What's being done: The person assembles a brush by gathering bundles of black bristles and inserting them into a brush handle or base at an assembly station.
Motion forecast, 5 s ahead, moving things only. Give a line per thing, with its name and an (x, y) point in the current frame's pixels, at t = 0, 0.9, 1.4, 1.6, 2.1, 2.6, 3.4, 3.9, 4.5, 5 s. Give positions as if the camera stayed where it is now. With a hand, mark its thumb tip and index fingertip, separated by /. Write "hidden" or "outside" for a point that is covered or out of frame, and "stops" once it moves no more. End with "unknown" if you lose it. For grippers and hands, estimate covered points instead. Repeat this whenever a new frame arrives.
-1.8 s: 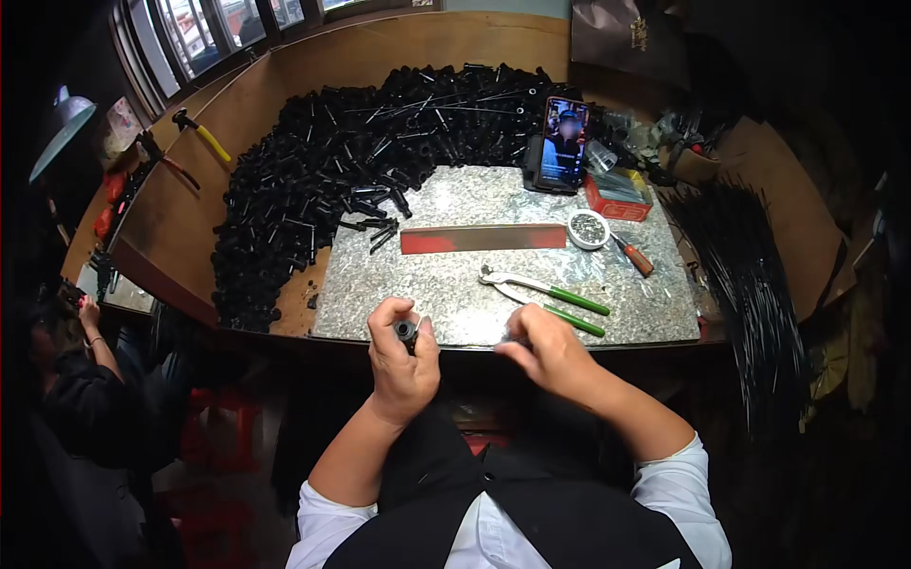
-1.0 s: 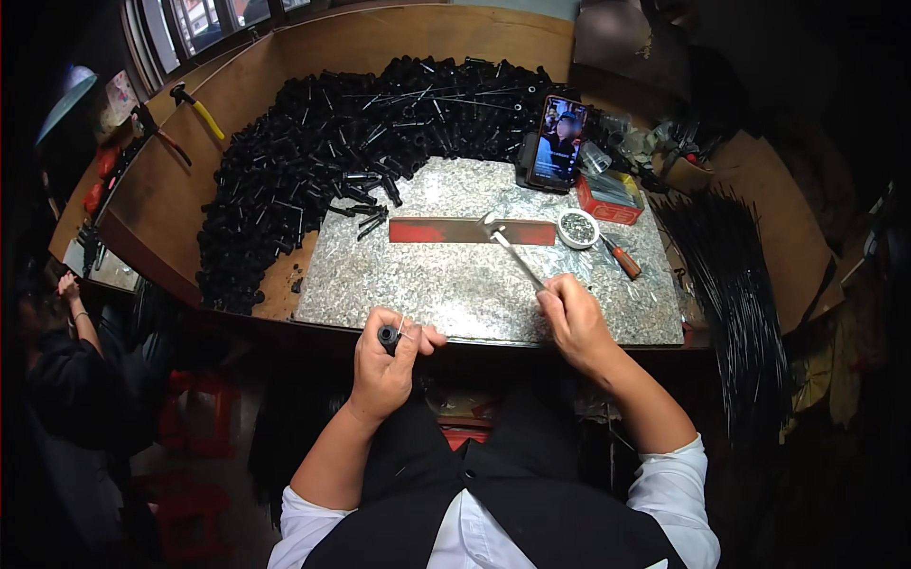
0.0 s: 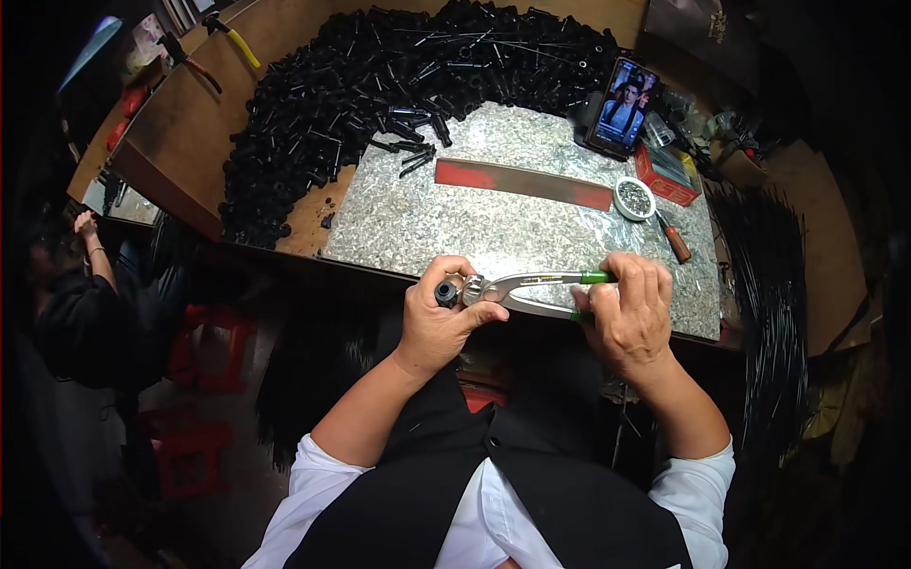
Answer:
green-handled pincers: (548, 293) (499, 338) (549, 326) (548, 327) (546, 325) (604, 178) (530, 219) (527, 226) (541, 292) (487, 319)
black rib assembly with cylindrical hub: (447, 293) (409, 325) (475, 303) (477, 300) (479, 302) (419, 332) (419, 416) (410, 427) (467, 330) (438, 347)
left hand: (507, 306)/(472, 275) (462, 381)/(448, 301) (521, 367)/(513, 297) (511, 370)/(515, 292) (525, 361)/(517, 279) (470, 369)/(436, 284) (467, 447)/(431, 371) (462, 451)/(419, 381) (528, 372)/(474, 273) (503, 386)/(449, 297)
right hand: (583, 293)/(602, 288) (539, 359)/(546, 343) (595, 353)/(572, 300) (596, 363)/(561, 315) (572, 357)/(572, 327) (618, 209)/(624, 199) (559, 237)/(564, 229) (566, 250)/(568, 241) (500, 322)/(498, 310) (467, 356)/(465, 331)

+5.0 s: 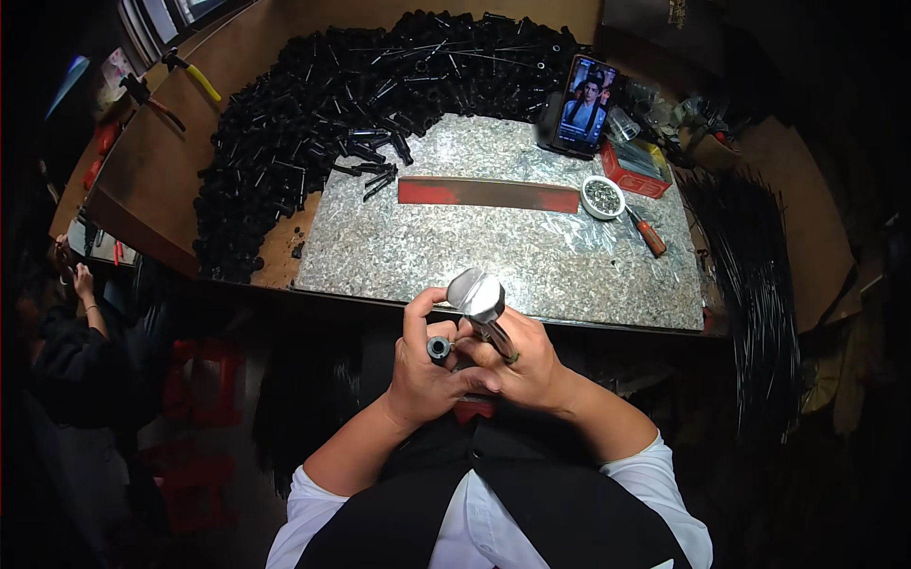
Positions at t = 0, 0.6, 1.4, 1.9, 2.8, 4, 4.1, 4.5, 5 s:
green-handled pincers: (487, 319) (467, 342) (456, 356) (497, 332) (496, 375) (485, 357) (486, 357) (489, 357) (497, 358)
black rib assembly with cylindrical hub: (438, 347) (432, 358) (434, 357) (435, 356) (427, 360) (394, 348) (397, 348) (400, 352) (410, 345)
left hand: (503, 386)/(449, 297) (496, 397)/(442, 305) (491, 392)/(471, 320) (497, 393)/(443, 302) (492, 393)/(435, 300) (463, 368)/(413, 309) (464, 369)/(414, 312) (465, 377)/(418, 313) (472, 363)/(423, 311)
right hand: (467, 356)/(465, 331) (465, 361)/(457, 343) (461, 373)/(457, 346) (453, 356)/(454, 348) (452, 381)/(451, 357) (518, 371)/(494, 323) (521, 369)/(494, 323) (533, 364)/(502, 323) (551, 381)/(508, 330)

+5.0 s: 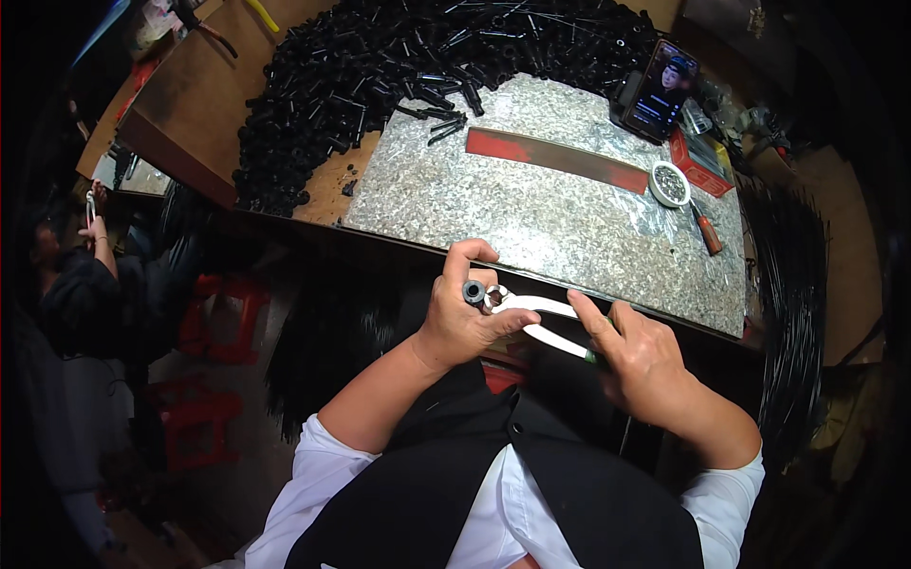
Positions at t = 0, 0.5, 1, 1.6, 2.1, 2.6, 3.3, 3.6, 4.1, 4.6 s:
green-handled pincers: (552, 321) (545, 323) (535, 342) (612, 243) (654, 246) stops
black rib assembly with cylindrical hub: (473, 292) (452, 289) (460, 305) (195, 232) hidden hidden hidden hidden hidden hidden
bundle of thin black ribs: hidden hidden hidden hidden hidden hidden (822, 291) (853, 228) (848, 212) (824, 130)
left hand: (536, 321)/(491, 258) (515, 329)/(478, 258) (514, 334)/(491, 284) (142, 231)/(211, 151) (165, 171)/(197, 150) (354, 268)/(332, 259) (438, 293)/(411, 270) (436, 308)/(403, 267) (434, 341)/(411, 290) (504, 304)/(512, 259)
right hand: (606, 354)/(578, 292) (597, 348)/(572, 293) (590, 365)/(562, 310) (614, 282)/(634, 234) (778, 299)/(788, 292) (785, 326)/(787, 326) (817, 304)/(830, 294) (856, 291)/(861, 306) (852, 273)/(854, 284) (840, 228)/(841, 248)

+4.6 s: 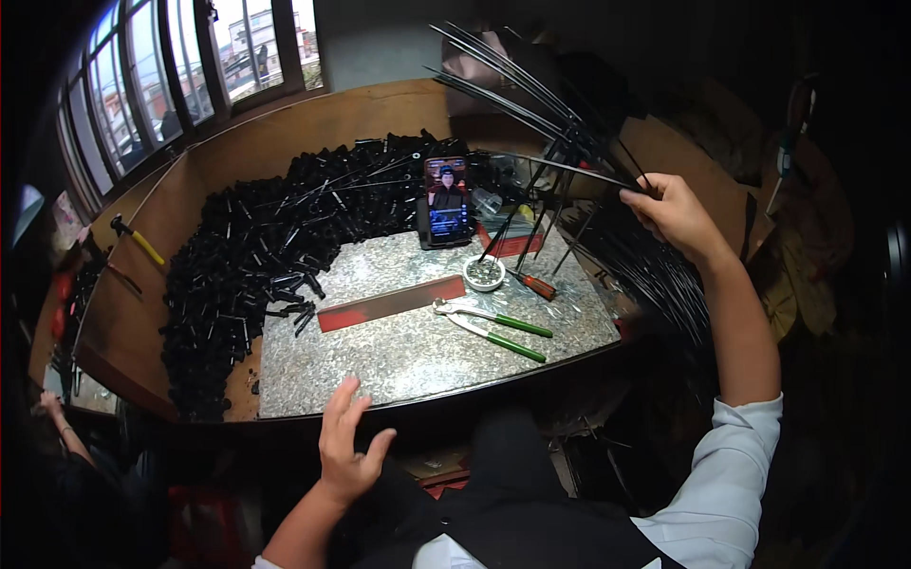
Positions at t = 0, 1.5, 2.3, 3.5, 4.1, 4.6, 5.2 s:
bundle of thin black ribs: (562, 135) (340, 232) (349, 220) (329, 232) (393, 161) (302, 249) (282, 266)
left hand: (383, 431)/(367, 399) (274, 287)/(276, 262) (307, 301)/(286, 263) (313, 319)/(300, 289) (214, 293)/(211, 289) (386, 304)/(285, 243) (352, 299)/(237, 268)
right hand: (623, 194)/(636, 208) (458, 267)/(463, 276) (455, 260)/(470, 271) (496, 215)/(506, 210) (540, 175)/(559, 183) (415, 240)/(417, 217) (355, 319)/(337, 282)

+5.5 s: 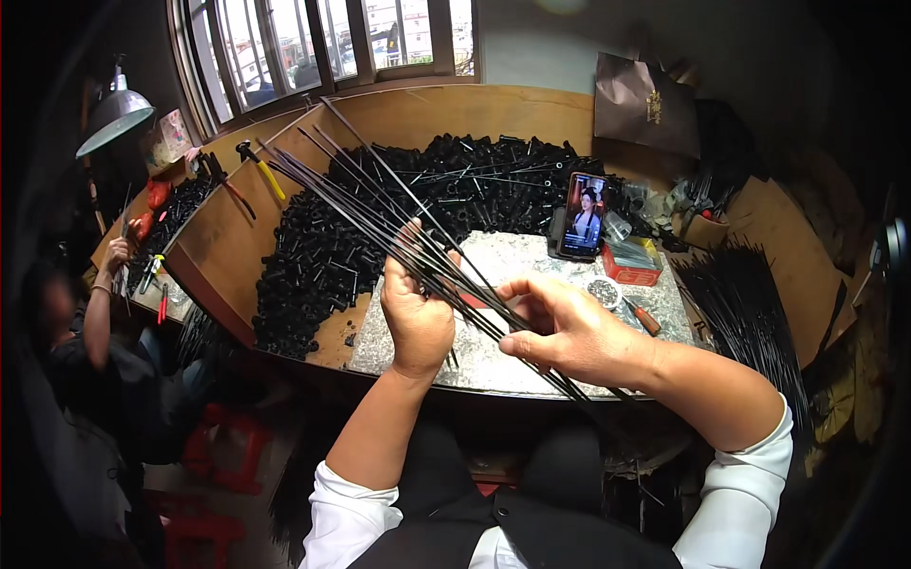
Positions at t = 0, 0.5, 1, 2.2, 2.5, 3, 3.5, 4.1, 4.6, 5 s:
bundle of thin black ribs: (427, 263) (453, 276) (457, 282) (435, 281) (457, 279) (475, 279) (453, 285) (406, 279) (460, 262) (484, 243)
left hand: (453, 266)/(424, 227) (486, 287)/(481, 258) (487, 293)/(490, 264) (462, 284)/(463, 262) (485, 274)/(481, 259) (505, 286)/(505, 270) (476, 283)/(473, 267) (432, 258)/(433, 240) (488, 257)/(484, 241) (494, 225)/(496, 211)
right hand: (501, 335)/(497, 302) (494, 287)/(500, 313) (494, 290)/(509, 310) (748, 218)/(748, 231) (664, 280)/(670, 279) (510, 291)/(508, 310) (591, 212)/(587, 229) (728, 284)/(731, 287) (518, 412)/(508, 391) (534, 384)/(527, 395)

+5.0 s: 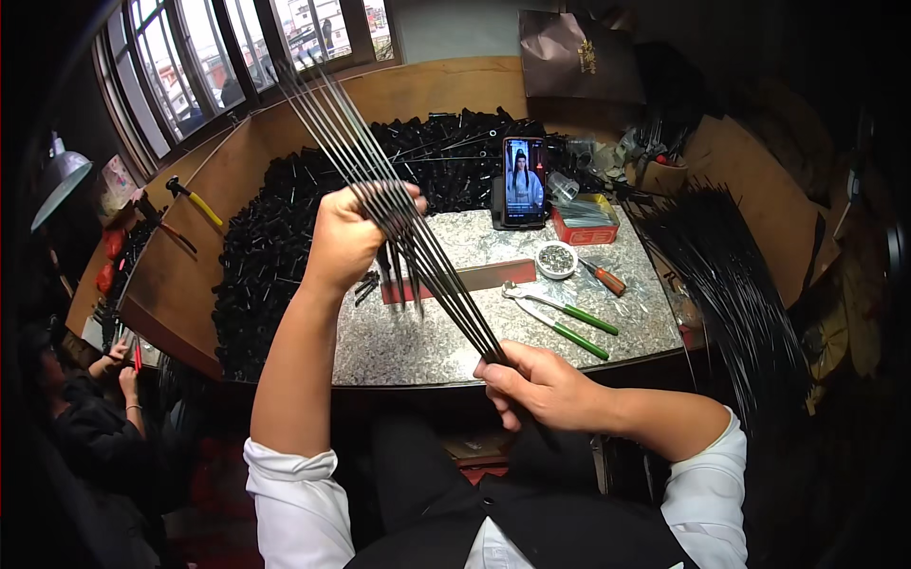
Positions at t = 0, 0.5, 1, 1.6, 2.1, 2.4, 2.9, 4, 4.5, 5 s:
bundle of thin black ribs: (406, 235) (424, 322) (472, 349) (459, 331) (459, 330) (461, 323) (460, 323) (459, 325) (458, 324) hidden
left hand: (414, 212)/(416, 197) (443, 383)/(473, 344) (476, 401)/(492, 360) (487, 396)/(479, 333) (486, 403)/(479, 336) (488, 396)/(480, 335) stops
right hand: (487, 375)/(483, 387) (475, 418)/(479, 418) (481, 408)/(479, 390) (503, 410)/(501, 390) (549, 338)/(545, 317) (597, 208)/(596, 201) (600, 217)/(597, 216) (498, 264)/(477, 252) (495, 263)/(477, 252) (498, 254)/(496, 252)

